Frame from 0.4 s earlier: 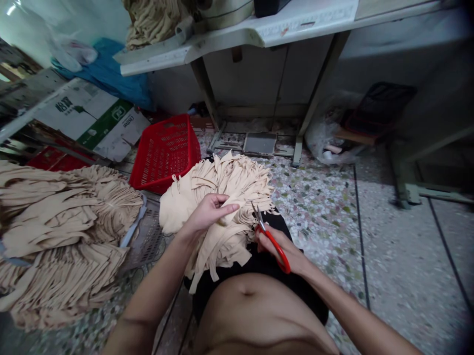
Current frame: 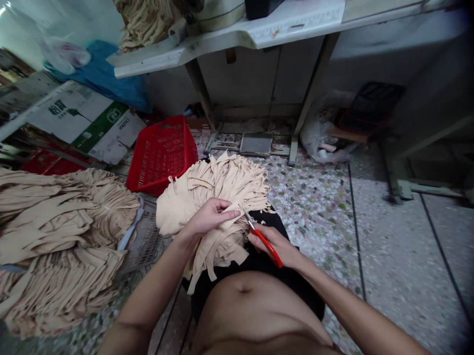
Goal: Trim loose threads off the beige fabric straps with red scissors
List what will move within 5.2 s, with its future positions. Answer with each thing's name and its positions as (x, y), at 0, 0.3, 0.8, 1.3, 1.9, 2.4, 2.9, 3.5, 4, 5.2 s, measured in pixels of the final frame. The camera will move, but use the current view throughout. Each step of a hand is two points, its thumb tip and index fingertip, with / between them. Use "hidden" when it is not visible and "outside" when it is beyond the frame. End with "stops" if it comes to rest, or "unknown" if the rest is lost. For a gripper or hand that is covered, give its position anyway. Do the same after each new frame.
red-handled scissors: (257, 234) (260, 236) (261, 242) (267, 247) (270, 214) (271, 226) (267, 237) (263, 238) (266, 241) (269, 227)
right hand: (248, 237)/(254, 244) (248, 242)/(262, 248) (252, 245)/(262, 252) (253, 256)/(269, 259) (253, 219)/(262, 223) (255, 232)/(265, 236) (259, 242)/(262, 248) (252, 245)/(266, 251) (257, 246)/(266, 253) (253, 231)/(265, 236)

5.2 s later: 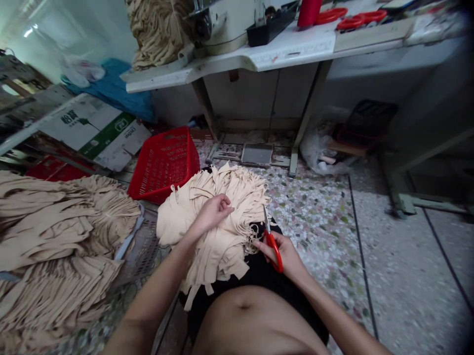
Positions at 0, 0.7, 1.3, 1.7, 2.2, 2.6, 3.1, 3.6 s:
red-handled scissors: (270, 239) (268, 235) (279, 215) (276, 226) (263, 240) (265, 242) (266, 246) (277, 244)
left hand: (234, 208)/(232, 205) (234, 202)/(231, 197) (252, 222)/(247, 213) (250, 215)/(246, 217) (251, 215)/(247, 216) (255, 222)/(246, 224) (259, 233)/(256, 234) (231, 290)/(233, 290)
right hand: (253, 243)/(266, 248) (252, 242)/(265, 247) (256, 220)/(267, 219) (259, 227)/(268, 233) (252, 242)/(260, 247) (253, 246)/(268, 254) (255, 250)/(266, 255) (263, 249)/(276, 256)

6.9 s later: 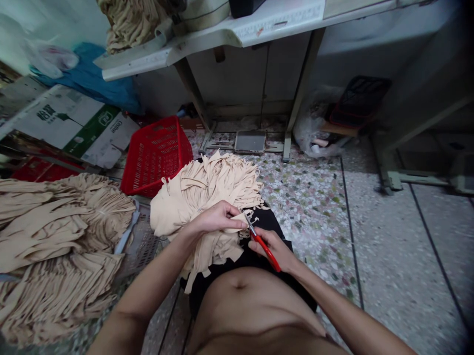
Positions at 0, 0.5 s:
left hand: (248, 227)/(245, 229) (235, 244)/(228, 243)

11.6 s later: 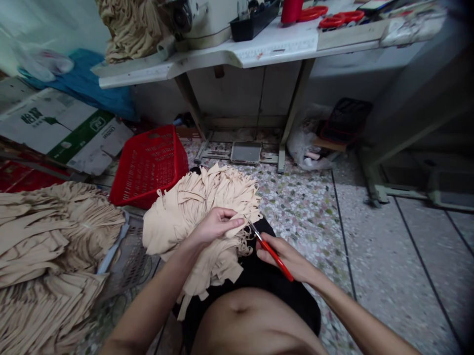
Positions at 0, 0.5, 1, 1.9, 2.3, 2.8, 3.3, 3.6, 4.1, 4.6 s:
red-handled scissors: (264, 245) (264, 246) (263, 247) (264, 255) (274, 252) (260, 214) (278, 218) (254, 215) (264, 211) (258, 244)
left hand: (246, 222)/(242, 226) (247, 225)/(243, 224) (249, 229)/(246, 229) (254, 235)/(251, 236) (237, 272)/(239, 274) (225, 216)/(224, 214) (230, 230)/(228, 231) (228, 230)/(228, 233) (225, 214)/(221, 213) (234, 218)/(228, 222)
right hand: (255, 255)/(262, 255) (257, 252)/(268, 259) (255, 254)/(267, 260) (254, 261)/(265, 268) (260, 255)/(272, 264) (248, 216)/(254, 213) (262, 219)/(268, 225) (237, 220)/(246, 220) (246, 215)/(254, 218) (251, 247)/(256, 257)

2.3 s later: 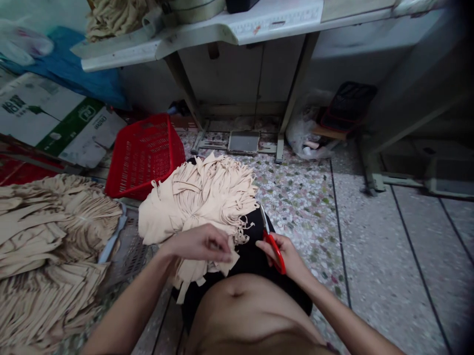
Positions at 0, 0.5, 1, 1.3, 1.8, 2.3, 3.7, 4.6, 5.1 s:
red-handled scissors: (270, 241) (256, 204) (274, 207) (249, 205) (260, 201) (253, 233) (252, 242) (252, 206) (279, 214)
left hand: (231, 261)/(233, 262) (221, 206)/(219, 204) (226, 220)/(224, 221) (223, 220)/(224, 223) (219, 204)/(216, 203) (228, 208)/(223, 212) (239, 226)/(238, 226) (209, 200)/(209, 196) (211, 188)/(208, 186)
right hand: (255, 244)/(267, 252) (244, 206)/(250, 203) (257, 209)/(264, 215) (232, 210)/(242, 210) (240, 204)/(249, 207) (245, 237)/(251, 245) (243, 247)/(253, 254) (239, 211)/(244, 210) (264, 211)/(267, 219)

